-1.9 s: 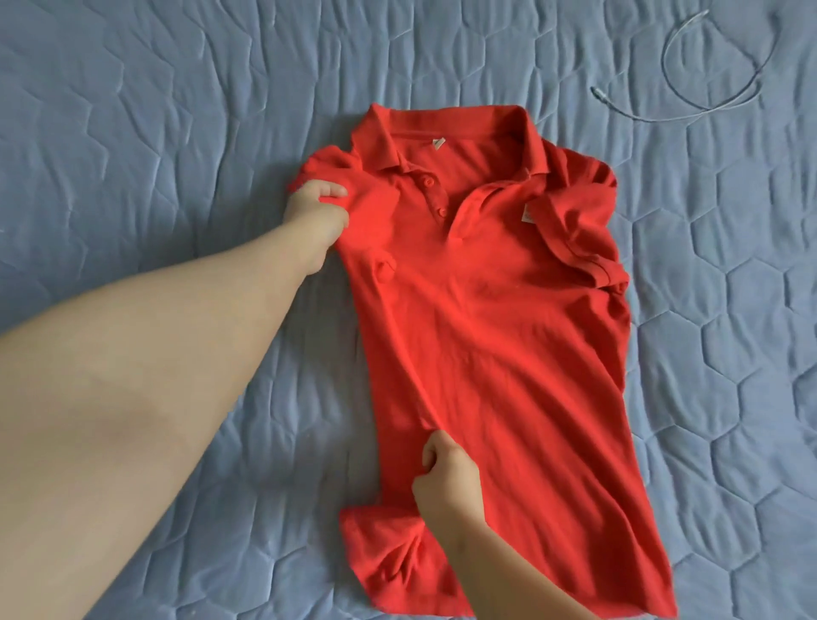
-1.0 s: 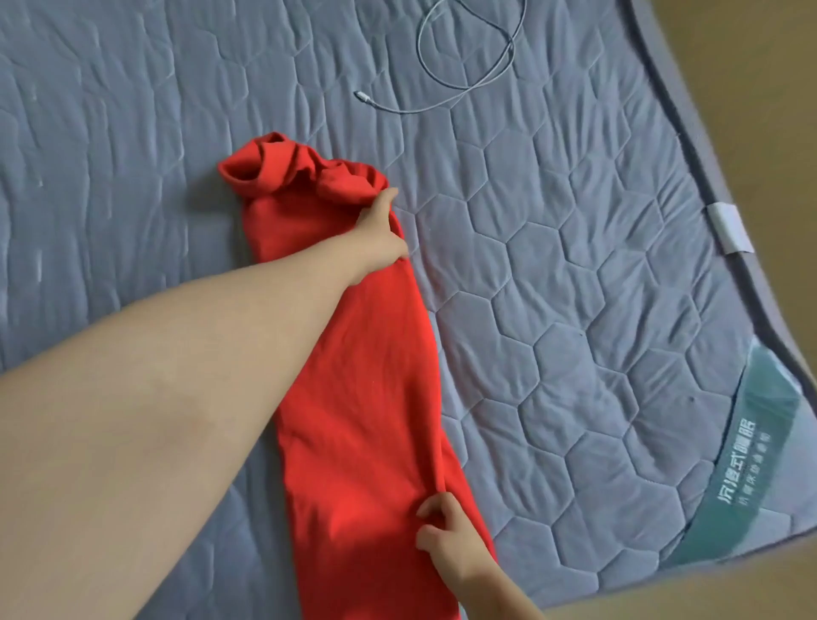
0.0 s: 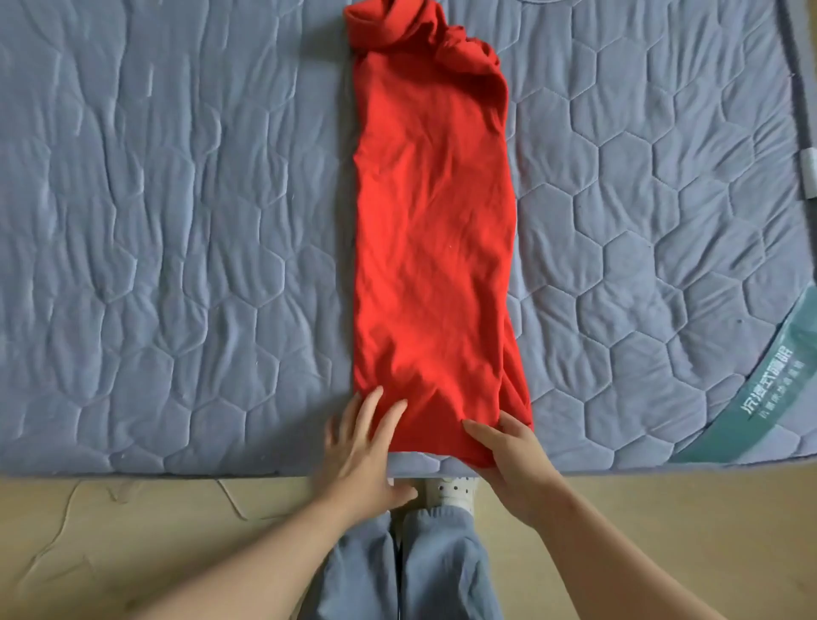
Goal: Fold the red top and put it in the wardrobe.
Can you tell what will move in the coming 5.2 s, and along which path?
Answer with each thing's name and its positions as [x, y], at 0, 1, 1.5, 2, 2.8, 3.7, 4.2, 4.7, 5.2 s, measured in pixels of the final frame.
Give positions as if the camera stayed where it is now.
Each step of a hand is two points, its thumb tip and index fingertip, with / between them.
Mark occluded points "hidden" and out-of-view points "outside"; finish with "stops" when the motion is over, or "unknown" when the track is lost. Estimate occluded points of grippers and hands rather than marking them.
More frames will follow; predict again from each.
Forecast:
red polo shirt: [434, 236] [437, 251] [440, 262] [434, 362] [432, 500] [435, 323] [440, 317] [433, 324] [440, 307]
left hand: [414, 490]/[403, 398] [372, 454]/[382, 442] [385, 419]/[380, 415] [357, 540]/[354, 519] [317, 577]/[331, 536] [399, 246]/[377, 247] [419, 207]/[416, 160] [379, 286]/[375, 282] [401, 256]/[352, 229]
right hand: [457, 424]/[456, 421] [493, 414]/[502, 407] [507, 421]/[495, 418] [504, 535]/[496, 535] outside [503, 278]/[500, 274] [506, 271]/[502, 264] [501, 253]/[498, 250] [492, 240]/[512, 230]

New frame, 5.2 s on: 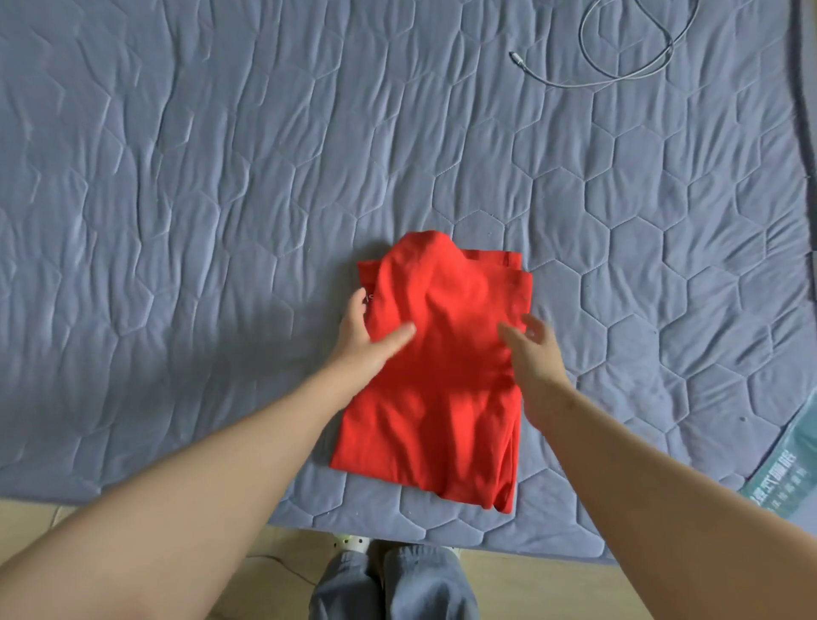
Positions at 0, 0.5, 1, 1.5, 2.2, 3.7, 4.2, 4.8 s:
red polo shirt: [440, 377] [439, 365] [434, 382] [441, 295] [422, 424] [317, 494] hidden hidden
left hand: [407, 324]/[363, 290] [380, 419]/[364, 421] [397, 385]/[368, 371] [358, 234]/[375, 239] [376, 421]/[360, 418] [236, 458]/[198, 410] unknown
right hand: [497, 319]/[519, 306] [473, 430]/[509, 419] [468, 396]/[499, 381] [509, 289]/[505, 283] [461, 430]/[467, 428] [370, 467]/[420, 413] unknown

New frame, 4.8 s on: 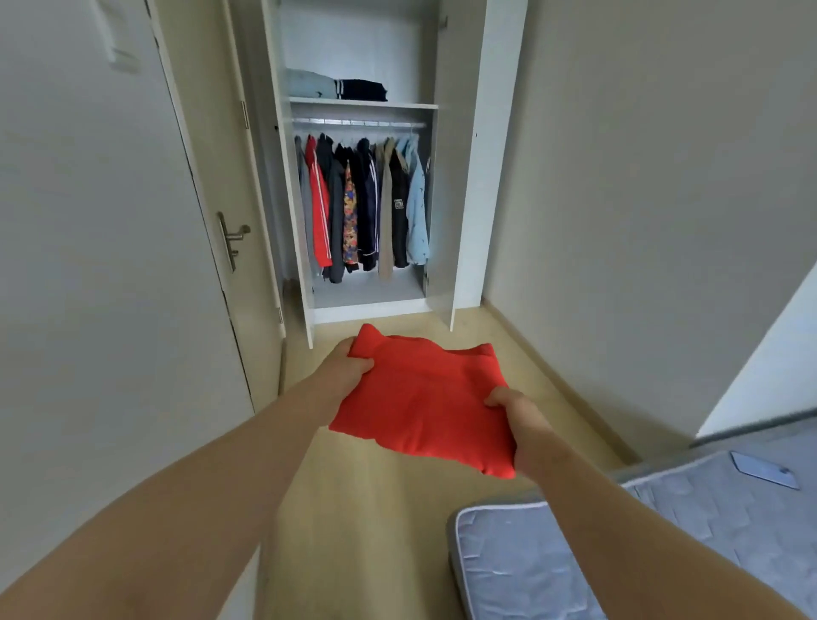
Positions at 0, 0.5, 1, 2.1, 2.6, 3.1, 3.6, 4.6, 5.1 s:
red polo shirt: [428, 399] [368, 280] [377, 198] [393, 116] [399, 94] [408, 69] [402, 101] stops
left hand: [371, 358]/[366, 338] [331, 254]/[327, 251] [349, 173]/[344, 175] [373, 108]/[364, 96] [384, 87]/[373, 80] [387, 70]/[377, 64] [387, 81]/[388, 91] [383, 93]/[383, 94] [380, 87]/[377, 88]
right hand: [479, 402]/[477, 399] [399, 266]/[397, 270] [397, 179]/[396, 183] [413, 105]/[409, 107] [409, 93]/[405, 97] [413, 68]/[418, 69] [393, 91]/[395, 95] [387, 96]/[387, 93] [389, 89]/[389, 86]

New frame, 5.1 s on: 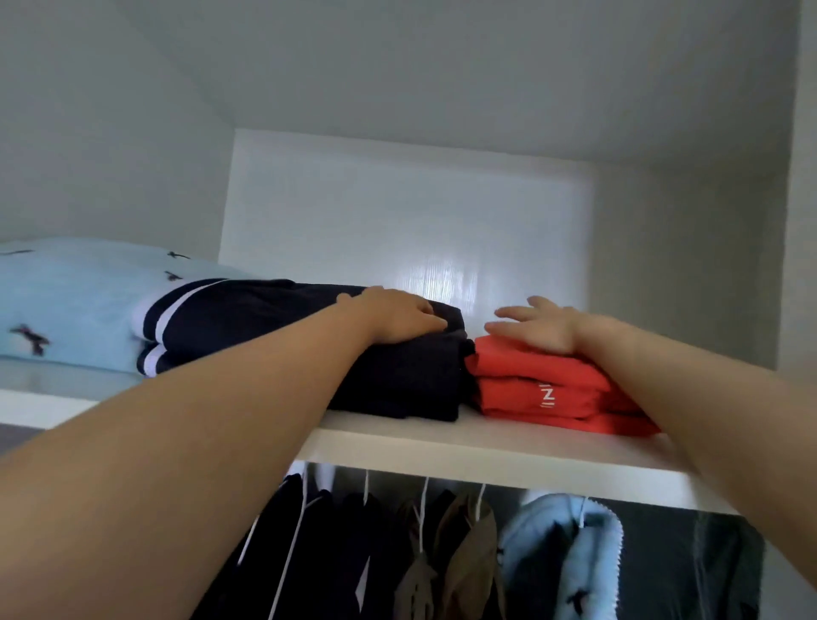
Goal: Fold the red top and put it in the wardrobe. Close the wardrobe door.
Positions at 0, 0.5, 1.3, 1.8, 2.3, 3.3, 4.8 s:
red polo shirt: [549, 386] [535, 389] [535, 359] [560, 384] stops
left hand: [443, 318]/[435, 321] [432, 339]/[409, 342] [407, 356]/[421, 334] outside unknown
right hand: [492, 330]/[492, 315] [470, 350]/[465, 358] [467, 387]/[462, 417] outside unknown

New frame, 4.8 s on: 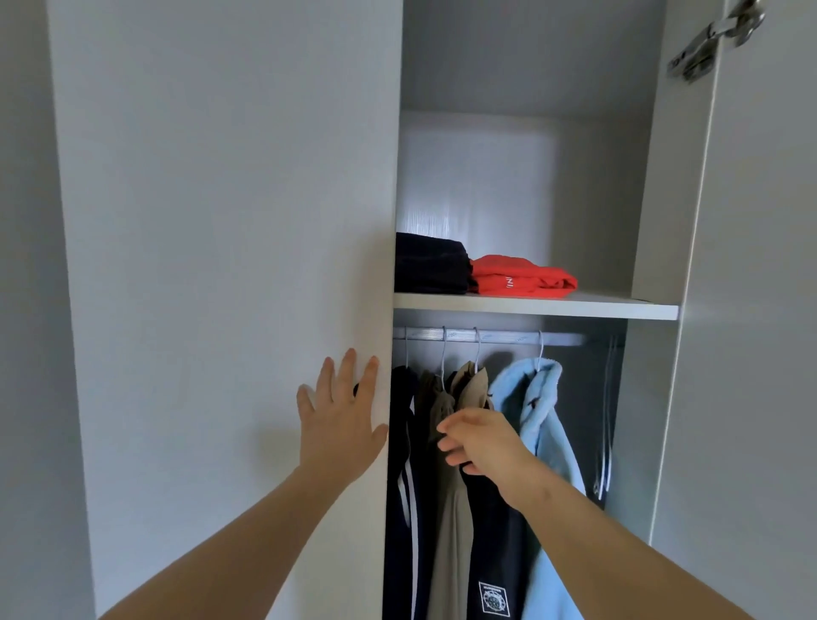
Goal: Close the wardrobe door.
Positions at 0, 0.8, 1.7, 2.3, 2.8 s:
white wardrobe door: [230, 313] [179, 312] [179, 312] [179, 312] [203, 306]
white wardrobe door: [753, 332] [753, 332] outside [632, 349] [543, 310]
left hand: [387, 418]/[369, 350] [521, 462]/[541, 420] outside [437, 427]/[463, 406] [354, 385]/[348, 326]
right hand: [452, 424]/[435, 428] [691, 551]/[672, 496] unknown

